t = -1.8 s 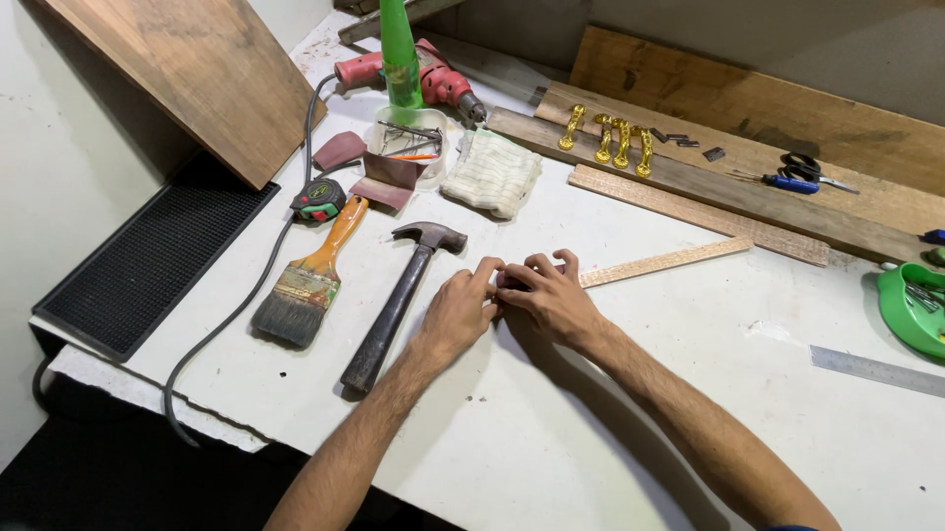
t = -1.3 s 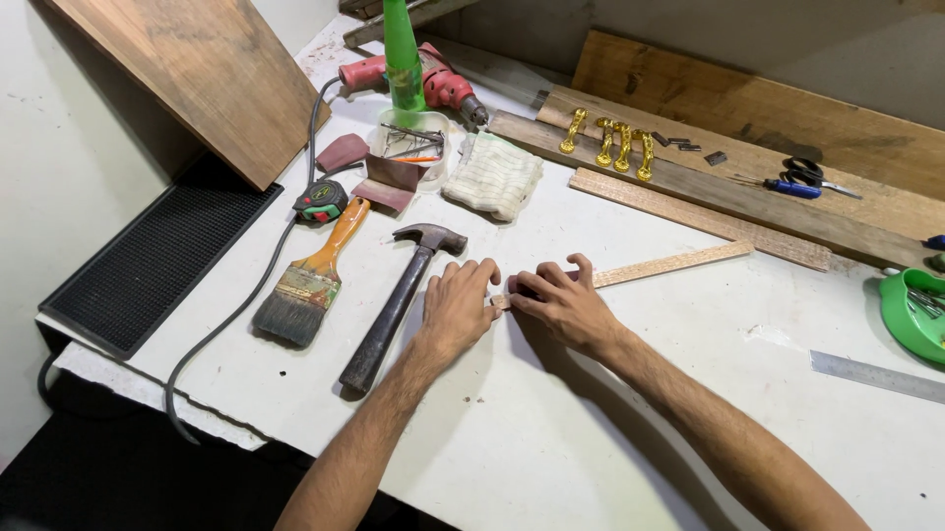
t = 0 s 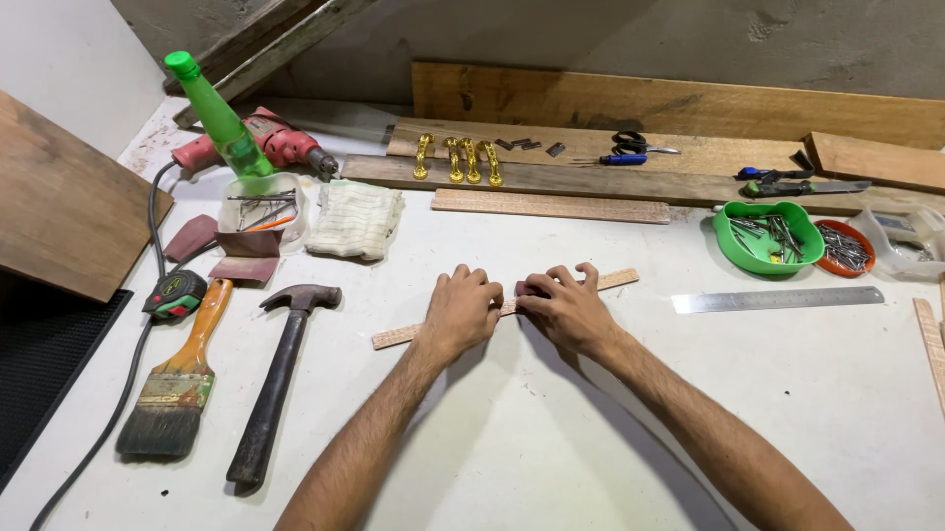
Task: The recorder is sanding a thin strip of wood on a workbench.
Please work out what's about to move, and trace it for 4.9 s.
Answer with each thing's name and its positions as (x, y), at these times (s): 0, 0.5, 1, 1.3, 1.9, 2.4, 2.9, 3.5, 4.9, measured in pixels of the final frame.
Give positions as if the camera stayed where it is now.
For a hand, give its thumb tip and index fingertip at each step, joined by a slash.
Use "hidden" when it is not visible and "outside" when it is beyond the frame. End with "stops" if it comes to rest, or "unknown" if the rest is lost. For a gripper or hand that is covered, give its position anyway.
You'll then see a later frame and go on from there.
thin reddish wood strip: (506, 308) (502, 309) (515, 312) (514, 311) (514, 310) (515, 311) (499, 312) (494, 305) (478, 307)
folded maroon sandpaper: (537, 292) (609, 276) (627, 280) (615, 284) (618, 274) (618, 277) (556, 291) (519, 288) (415, 307)
left hand: (494, 310)/(494, 306) (519, 313)/(565, 295) (538, 309)/(575, 297) (541, 311)/(576, 297) (543, 307)/(576, 296) (540, 308)/(578, 296) (511, 313)/(515, 286) (375, 330)/(365, 314) (359, 344)/(351, 331)
right hand: (530, 315)/(520, 306) (604, 293)/(593, 285) (628, 300)/(610, 291) (618, 309)/(601, 296) (616, 295)/(603, 284) (618, 299)/(602, 288) (564, 319)/(540, 304) (516, 310)/(504, 305) (410, 324)/(398, 316)

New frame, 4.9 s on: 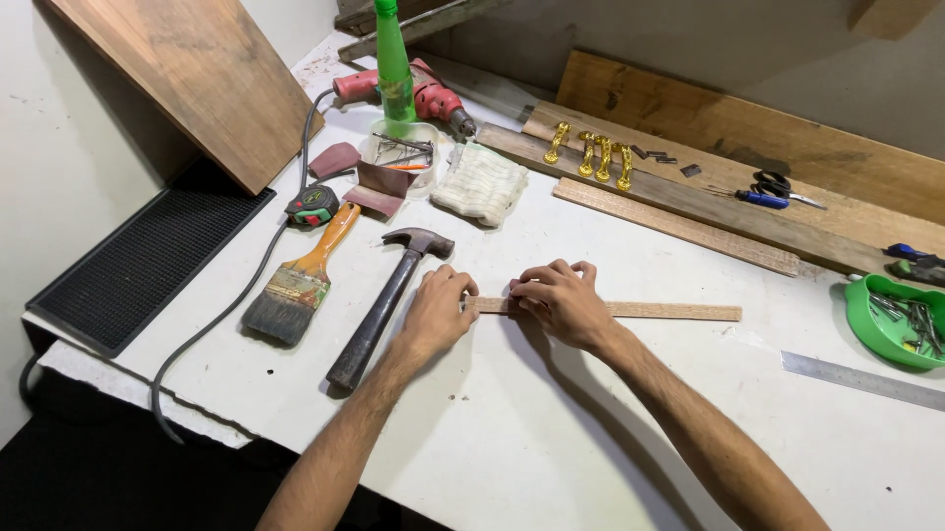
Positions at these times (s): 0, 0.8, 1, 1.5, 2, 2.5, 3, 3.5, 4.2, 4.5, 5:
thin reddish wood strip: (598, 310) (592, 292) (591, 292) (606, 295) (637, 303) (707, 256) (674, 246) (664, 243) (669, 240) (677, 245) (677, 245)
folded maroon sandpaper: (532, 294) (493, 297) (525, 293) (555, 268) (581, 265) (581, 265) (581, 265) (581, 265) (581, 265) (595, 261) (551, 287)
left hand: (475, 313)/(470, 298) (457, 304)/(457, 277) (471, 311)/(466, 282) (524, 314)/(519, 298) (545, 311)/(538, 300) (621, 233)/(619, 222) (618, 209)/(620, 199) (631, 216)/(629, 212) (630, 222)/(630, 215) (605, 291)/(614, 243) (544, 281)/(557, 266)
right hand: (525, 307)/(515, 297) (486, 313)/(474, 302) (513, 307)/(507, 298) (548, 275)/(544, 266) (638, 322)/(628, 299) (711, 266)/(711, 252) (693, 242)/(695, 229) (695, 241)/(694, 232) (698, 242)/(693, 237) (666, 258)/(662, 251) (575, 302)/(570, 262)

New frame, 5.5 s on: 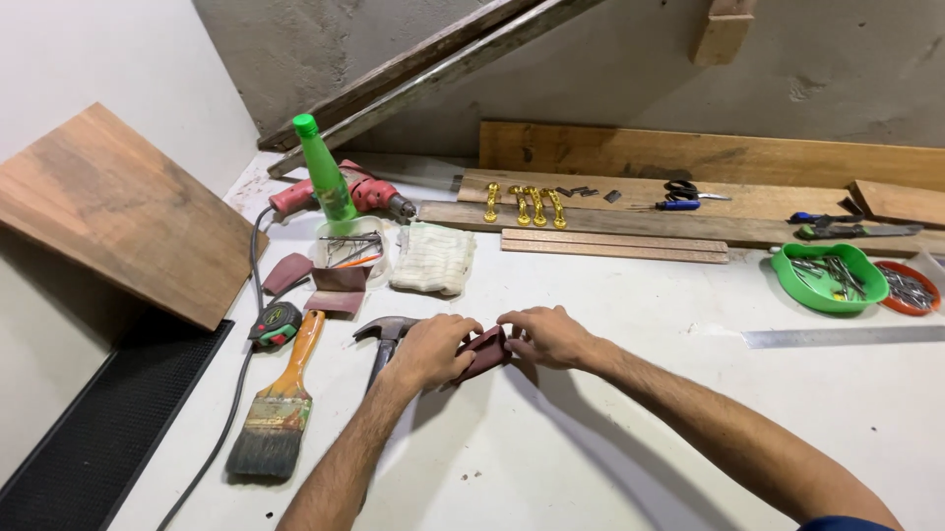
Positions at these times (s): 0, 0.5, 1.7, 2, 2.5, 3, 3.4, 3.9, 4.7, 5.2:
folded maroon sandpaper: (480, 354) (455, 354) (455, 354) (455, 354) (455, 354) (455, 354) (455, 354) (455, 354) (455, 354) (457, 338)
thin pale wood strip: hidden hidden hidden hidden hidden outside outside (790, 350) (622, 345) (634, 352)
left hand: (469, 353)/(476, 333) (583, 360)/(598, 341) outside outside outside outside outside (757, 362)/(762, 348) (575, 356)/(575, 327) (459, 361)/(453, 327)
right hand: (511, 346)/(501, 324) (638, 365)/(629, 335) outside outside outside outside outside (807, 402)/(802, 377) (644, 368)/(639, 345) (534, 361)/(525, 334)

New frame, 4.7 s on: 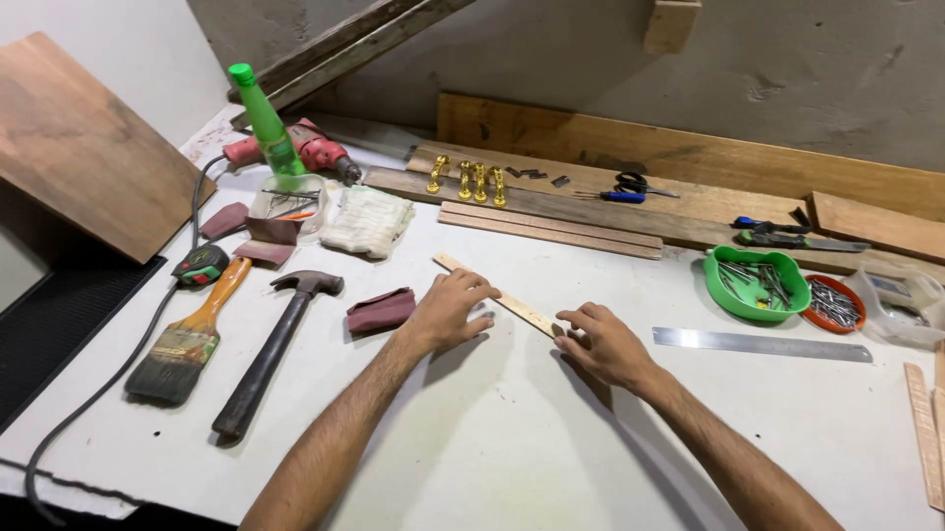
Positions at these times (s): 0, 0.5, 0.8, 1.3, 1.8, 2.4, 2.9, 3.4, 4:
folded maroon sandpaper: (381, 311) (384, 298) (431, 280) (588, 313) (602, 372) (560, 337) (508, 301) (465, 276) (456, 268)
thin pale wood strip: (529, 314) (539, 322) (539, 322) (539, 322) (547, 327) (518, 308) (505, 299) (481, 280) hidden
left hand: (492, 324)/(496, 297) (374, 317)/(377, 285) (418, 285)/(424, 272) (546, 330)/(548, 313) (550, 337)/(548, 334) (467, 278)/(456, 255) (436, 263)/(442, 246) (420, 263)/(435, 239) (435, 260)/(437, 239)
right hand: (558, 342)/(560, 320) (448, 325)/(445, 298) (450, 304)/(460, 277) (583, 328)/(587, 306) (605, 375)/(599, 362) (558, 342)/(559, 331) (504, 301)/(502, 295) (459, 278)/(460, 270) (447, 274)/(449, 261)

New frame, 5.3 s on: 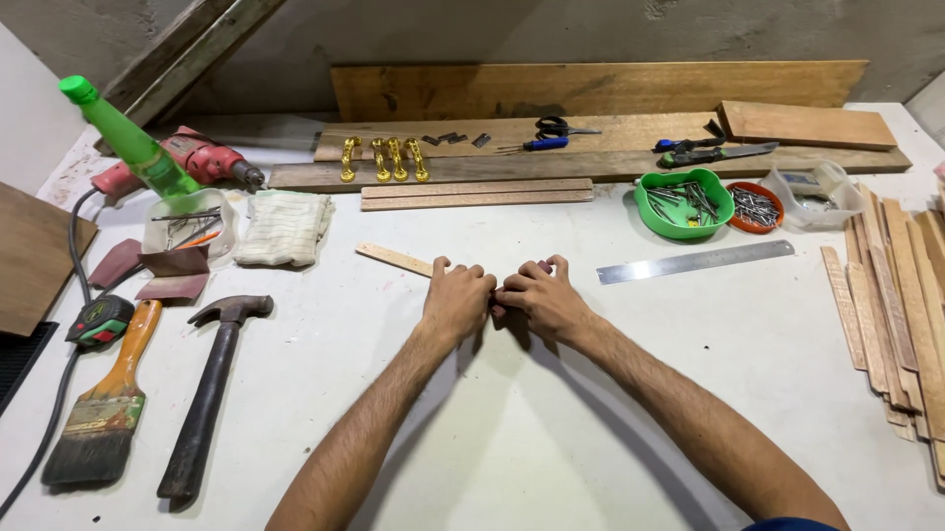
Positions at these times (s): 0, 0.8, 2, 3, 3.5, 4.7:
folded maroon sandpaper: (517, 292) (619, 339) (524, 302) (401, 251) (375, 247) (624, 341)
thin pale wood strip: (481, 288) (495, 296) (463, 289) (416, 267) hidden (497, 299)
left hand: (500, 308)/(487, 295) (502, 303)/(497, 296) (437, 272)/(435, 263) (339, 252)/(335, 203) (337, 250)/(329, 211) (537, 314)/(537, 308)
right hand: (518, 308)/(500, 299) (636, 345)/(602, 337) (532, 317)/(506, 300) (399, 265)/(380, 257) (371, 257)/(363, 247) (635, 353)/(607, 330)

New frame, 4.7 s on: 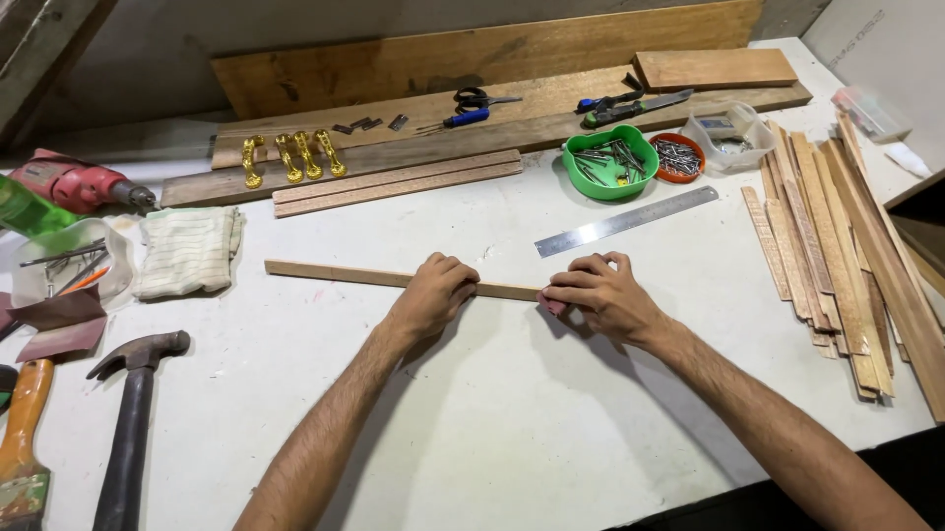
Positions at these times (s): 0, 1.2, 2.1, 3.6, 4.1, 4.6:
folded maroon sandpaper: (564, 301) (472, 297) (386, 275) (267, 230) (287, 242) (327, 280)
thin pale wood strip: (431, 283) (383, 285) (364, 276) hidden hidden hidden
left hand: (475, 291)/(474, 284) (396, 297)/(397, 288) (311, 275)/(291, 264) (237, 264)/(222, 248) (242, 275)/(237, 255) (285, 275)/(247, 262)
right hand: (577, 310)/(546, 293) (488, 296)/(454, 292) (391, 281)/(367, 276) (259, 272)/(243, 256) (282, 272)/(262, 262) (342, 294)/(307, 286)

